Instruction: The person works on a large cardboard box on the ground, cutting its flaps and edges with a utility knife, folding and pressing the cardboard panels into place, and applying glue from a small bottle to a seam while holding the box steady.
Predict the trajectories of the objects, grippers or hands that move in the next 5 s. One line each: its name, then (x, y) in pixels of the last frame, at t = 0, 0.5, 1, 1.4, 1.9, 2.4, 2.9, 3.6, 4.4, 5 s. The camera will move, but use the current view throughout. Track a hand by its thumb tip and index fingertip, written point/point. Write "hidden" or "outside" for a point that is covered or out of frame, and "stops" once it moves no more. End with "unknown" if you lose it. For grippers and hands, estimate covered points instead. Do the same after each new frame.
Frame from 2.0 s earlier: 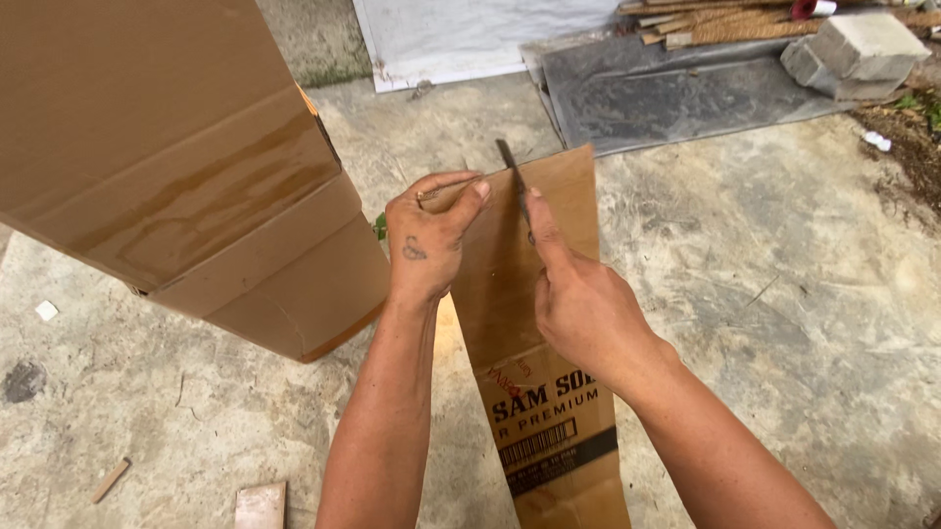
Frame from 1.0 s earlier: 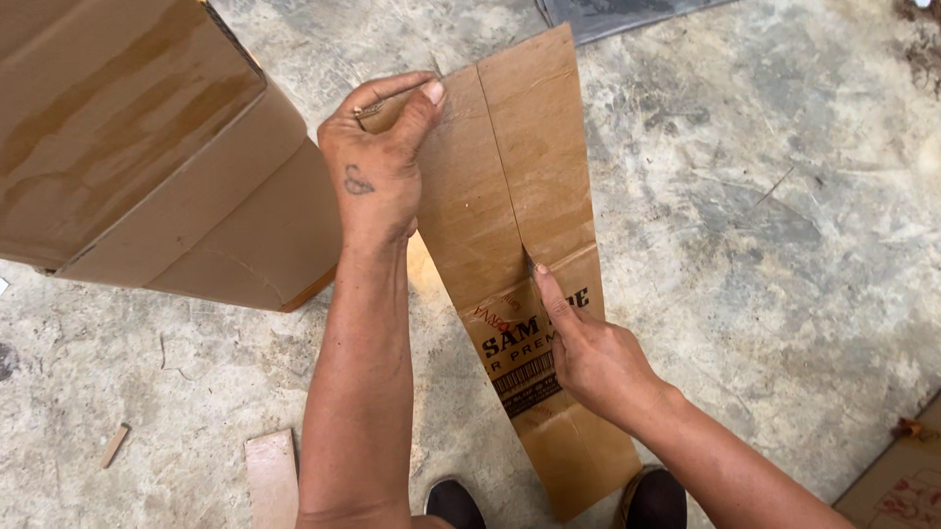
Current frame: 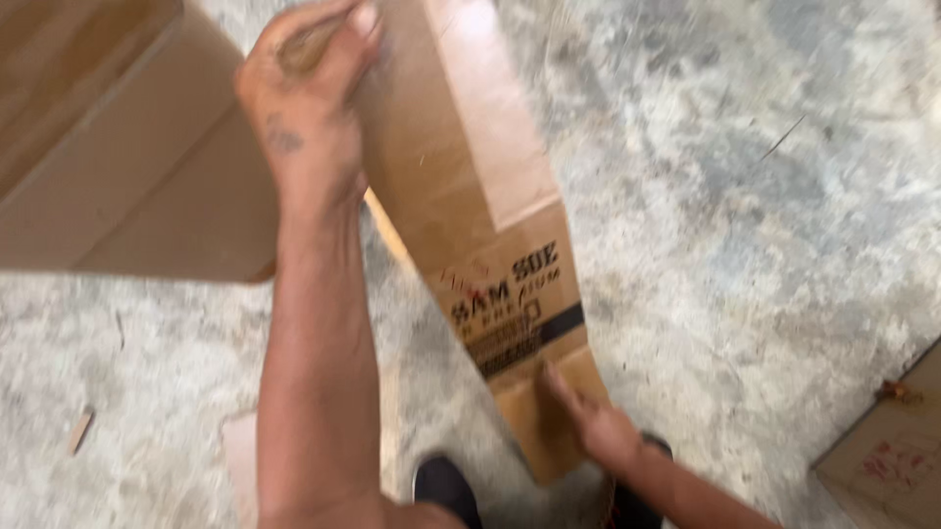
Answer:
cardboard strip printed SAM: (470, 294) (480, 246) (500, 231) (474, 180) (471, 181) (478, 193) (473, 194) (461, 180) (510, 76) (521, 107)
cardboard strip printed SOE: (541, 272) (530, 244) (544, 226) (520, 183) (519, 179) (525, 192) (522, 193) (508, 177) (522, 109) (522, 109)
utility knife: (547, 370) (593, 285) (607, 299) (560, 284) (542, 279) (544, 306) (544, 329) (545, 348) (545, 343) (646, 316)
left hand: (364, 19)/(353, 8) (422, 148)/(382, 162) (505, 295)/(503, 302) (484, 251)/(483, 251) (482, 249)/(485, 252) (489, 255)/(494, 259) (483, 255)/(487, 260) (473, 239)/(477, 242) (496, 127)/(488, 131) (506, 187)/(488, 168)
right hand: (573, 400)/(547, 351) (590, 340)/(603, 292) (592, 329)/(610, 297) (548, 327)/(551, 277) (547, 326)/(541, 274) (553, 358)/(549, 309) (555, 387)/(550, 337) (555, 407)/(552, 357) (545, 380)/(558, 331) (633, 330)/(659, 315)

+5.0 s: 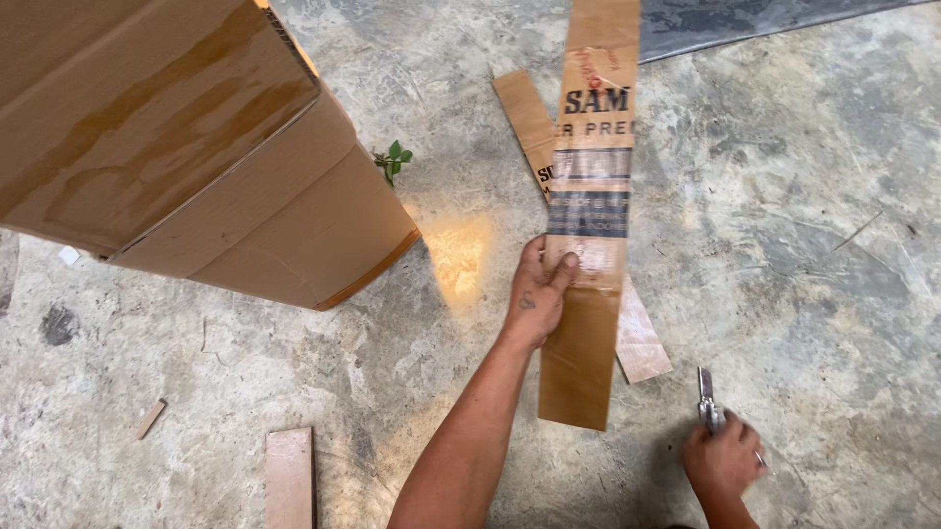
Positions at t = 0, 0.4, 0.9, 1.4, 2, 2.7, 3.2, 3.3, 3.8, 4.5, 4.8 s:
cardboard strip printed SAM: (593, 184) (515, 209) (703, 207) (793, 69) (677, 180) (716, 160) outside outside outside (429, 95) (429, 95)
tall taped cardboard box: (184, 140) (184, 140) (184, 140) (184, 140) (184, 140) (184, 140) (184, 140) (184, 140) (184, 140) outside outside
left hand: (571, 255)/(555, 235) (519, 265)/(494, 242) (647, 303)/(625, 256) (531, 165)/(533, 135) (486, 130)/(486, 120) (453, 185)/(427, 150) outside outside outside outside outside
right hand: (693, 416)/(725, 405) (615, 355)/(662, 311) (790, 233)/(694, 198) (792, 88)/(772, 24) (736, 256)/(746, 157) (747, 217)/(782, 119) (626, 91)/outside (566, 99)/(611, 10) (473, 123)/(498, 77) outside outside

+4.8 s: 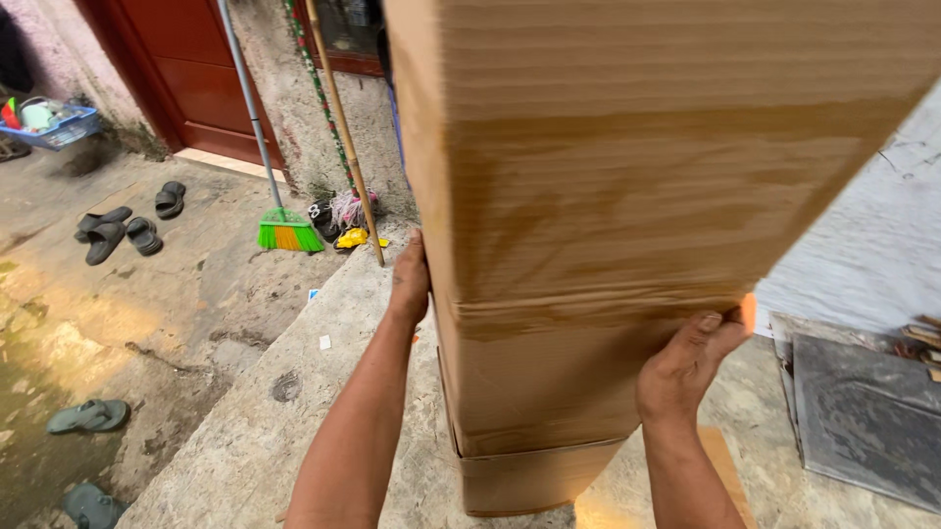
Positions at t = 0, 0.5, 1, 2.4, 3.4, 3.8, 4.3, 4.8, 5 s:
tall taped cardboard box: (588, 264) (572, 236) (635, 258) (607, 264) (552, 273) (631, 269) (557, 254) (537, 272) (630, 287)
left hand: (412, 225)/(447, 236) (409, 288)/(433, 279) (489, 407)/(458, 341) (580, 451)/(525, 395) (417, 211)/(440, 224) (463, 269)/(453, 261) (525, 333)/(488, 296) (496, 360)/(459, 295) (494, 357)/(457, 292)
right hand: (713, 314)/(731, 283) (737, 247)/(698, 221) (714, 212)/(662, 195) (828, 257)/(759, 195) (579, 380)/(721, 322) (847, 341)/(865, 291) unknown

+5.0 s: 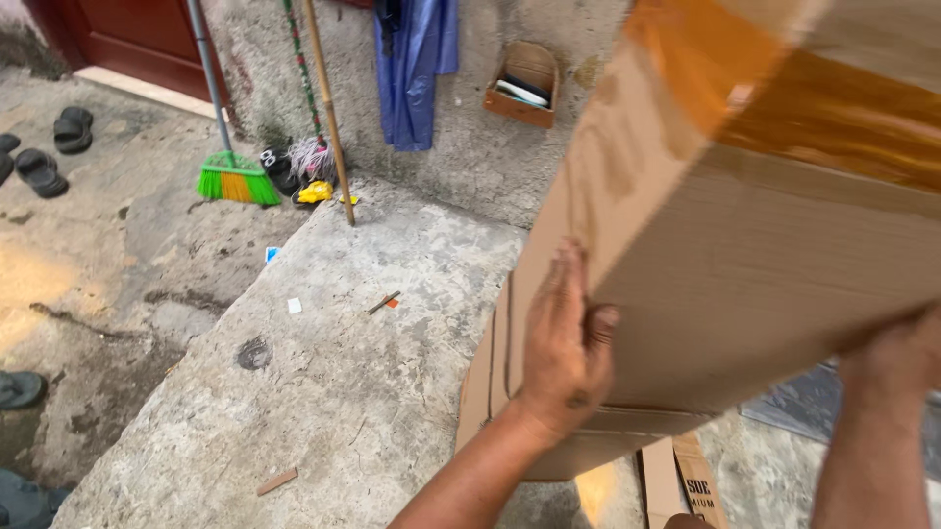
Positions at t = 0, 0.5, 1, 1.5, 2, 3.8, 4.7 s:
cardboard strip printed SAM: (660, 482) (660, 482) (660, 482) (660, 482) (660, 482) (660, 482) outside
tall taped cardboard box: (706, 250) (728, 283) (693, 276) (766, 323) (812, 352) (769, 370) (769, 370)
left hand: (614, 311)/(568, 247) (599, 299)/(522, 251) (480, 214)/(472, 192) (610, 337)/(547, 247) (774, 446)/(758, 378) (496, 440)/(499, 419) outside
right hand: outside/(893, 240) (892, 307)/(888, 269) (809, 465)/(901, 378) (769, 436)/(823, 396) (824, 400)/(852, 382) outside outside

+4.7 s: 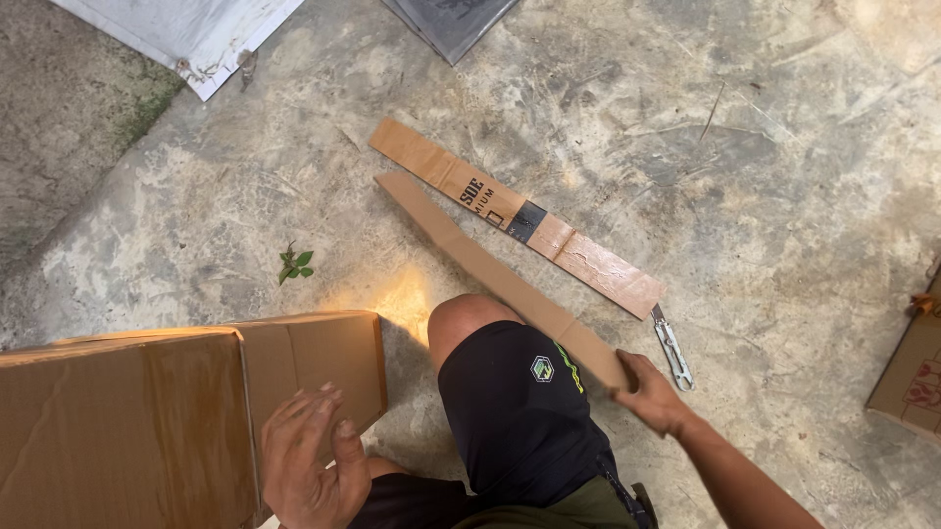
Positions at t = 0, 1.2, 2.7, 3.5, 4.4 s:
cardboard strip printed SAM: (500, 282) (476, 138) (519, 104) (561, 130) (588, 196)
left hand: (343, 413)/(331, 400) (270, 435)/(242, 418) (382, 403)/(364, 373) (394, 390)/(358, 361) (419, 381)/(407, 352)
right hand: (600, 394)/(617, 348) (575, 139)/(537, 114) (539, 146)/(503, 142) (530, 163)/(513, 165) (638, 518)/(652, 528)

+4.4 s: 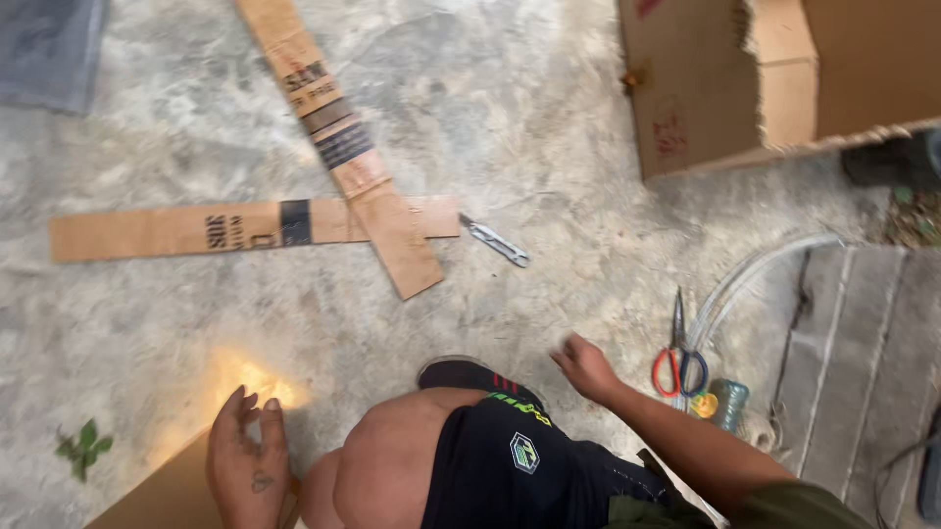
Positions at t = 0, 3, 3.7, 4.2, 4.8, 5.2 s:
left hand: (275, 409)/(243, 395) (401, 467)/(380, 414) outside/(272, 519) outside outside outside

